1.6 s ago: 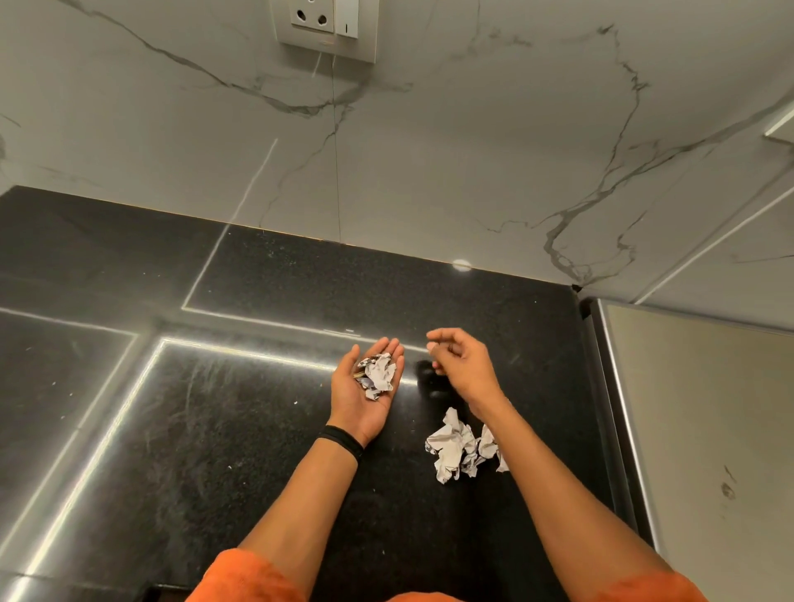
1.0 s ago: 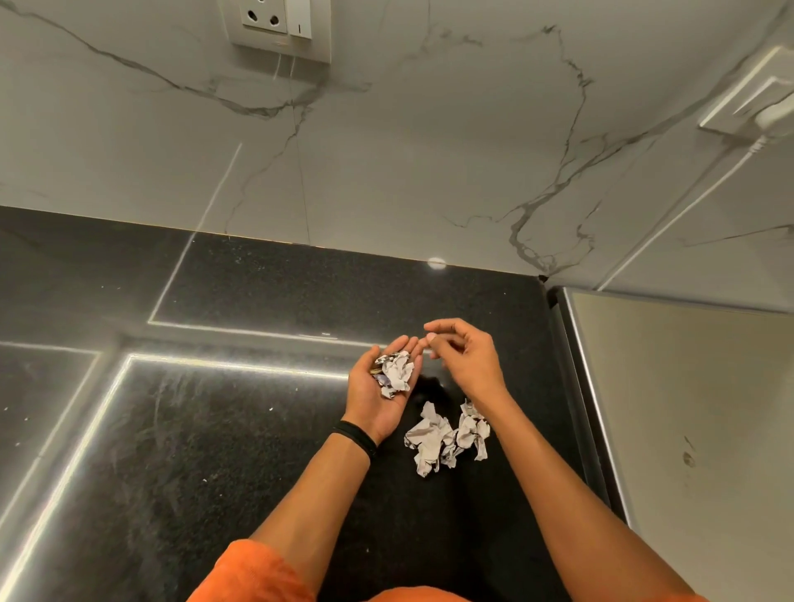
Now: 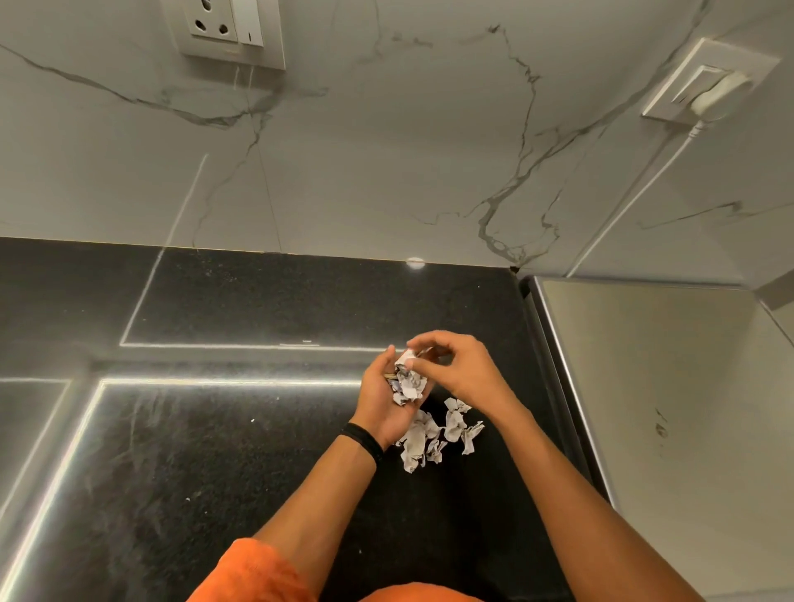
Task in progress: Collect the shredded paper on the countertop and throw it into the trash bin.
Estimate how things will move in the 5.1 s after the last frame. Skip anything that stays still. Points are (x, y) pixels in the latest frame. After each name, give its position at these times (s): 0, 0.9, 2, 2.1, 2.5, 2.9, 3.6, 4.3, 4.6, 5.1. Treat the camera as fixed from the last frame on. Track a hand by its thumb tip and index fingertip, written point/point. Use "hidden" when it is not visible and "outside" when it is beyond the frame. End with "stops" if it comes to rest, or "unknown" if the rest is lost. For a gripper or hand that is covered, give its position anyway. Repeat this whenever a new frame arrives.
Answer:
bunch of shredded white paper: (406, 384) (408, 385) (429, 386) (428, 386) (426, 385) (387, 376) (385, 384) (359, 386) (377, 385) (349, 386)
small white paper scrap: hidden (524, 420) (490, 410) (487, 398) hidden hidden hidden hidden hidden hidden
flat white paper scrap: hidden hidden hidden hidden hidden (416, 420) (416, 420) (420, 387) (385, 367) hidden
left hand: (395, 354)/(423, 355) (395, 361)/(422, 359) (421, 363)/(448, 365) (419, 362)/(446, 364) (413, 363)/(442, 361) (378, 358)/(404, 353) (371, 364)/(398, 360) (346, 367)/(372, 362) (364, 365)/(392, 362) (334, 366)/(360, 360)
right hand: (411, 360)/(408, 344) (408, 360)/(405, 343) (494, 416)/(493, 408) (488, 398)/(487, 390) (470, 361)/(463, 352) (487, 421)/(478, 408) (414, 367)/(414, 354) (431, 386)/(430, 375) (406, 362)/(403, 357) (389, 430)/(384, 420)

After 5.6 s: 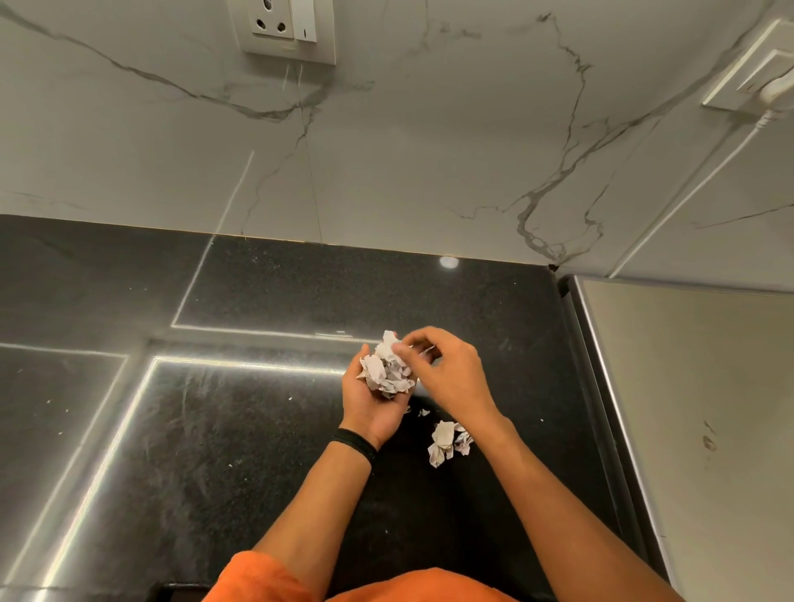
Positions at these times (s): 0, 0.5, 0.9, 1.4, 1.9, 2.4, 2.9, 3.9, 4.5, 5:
bunch of shredded white paper: (386, 369) (356, 364) (355, 365) (377, 368) (373, 366) (376, 368) (394, 374) (403, 370) (391, 367) (404, 376)
rounded white paper scrap: (444, 433) (444, 433) (444, 433) (444, 433) (444, 433) (444, 433) (444, 433) (403, 375) hidden hidden
left hand: (373, 351)/(401, 346) (339, 349)/(365, 340) (338, 352)/(363, 343) (362, 353)/(390, 345) (356, 353)/(381, 345) (359, 353)/(385, 343) (380, 356)/(406, 348) (388, 355)/(417, 350) (375, 354)/(401, 347) (388, 358)/(418, 355)
right hand: (397, 346)/(403, 345) (424, 413)/(413, 406) (408, 415)/(391, 403) (391, 362)/(384, 352) (420, 416)/(406, 399) (436, 377)/(435, 371) (409, 366)/(410, 352) (418, 373)/(420, 360) (431, 429)/(419, 411) (412, 364)/(417, 357)

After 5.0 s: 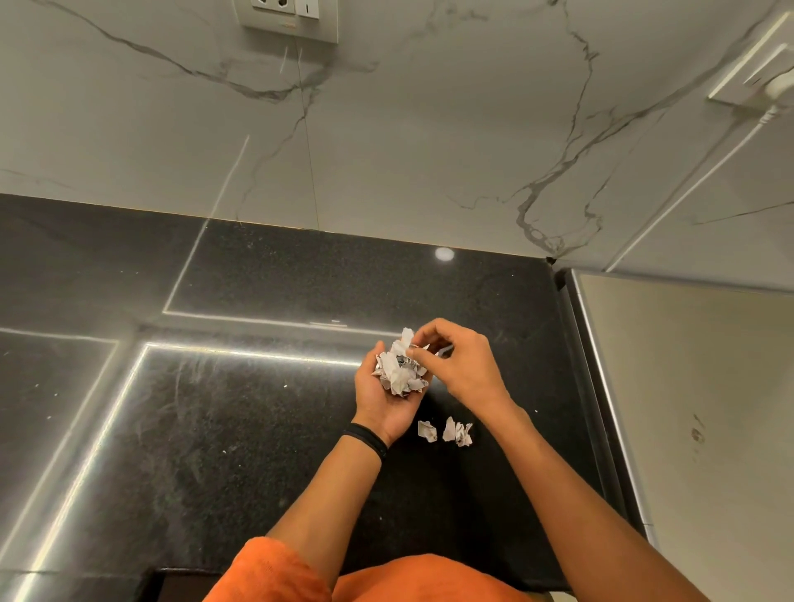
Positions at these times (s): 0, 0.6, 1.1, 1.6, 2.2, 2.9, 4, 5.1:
bunch of shredded white paper: (401, 365) (391, 357) (394, 362) (402, 371) (383, 351) (324, 344) (320, 349) (295, 568)
crumpled white paper scrap: (459, 432) (459, 432) (451, 407) (406, 359) hidden hidden hidden hidden
folded white paper scrap: (427, 431) (427, 431) (427, 431) (427, 431) (427, 431) (390, 347) (371, 351) outside
left hand: (384, 347)/(414, 344) (376, 341)/(405, 336) (377, 346)/(405, 343) (392, 345)/(418, 343) (364, 339)/(391, 333) (306, 332)/(333, 319) (300, 336)/(328, 325) (251, 584)/(271, 521)
right hand: (409, 352)/(414, 346) (435, 399)/(432, 376) (444, 411)/(441, 398) (396, 365)/(391, 346) (432, 369)/(428, 357) (394, 353)/(392, 346) (382, 349)/(378, 343) (349, 486)/(319, 508)

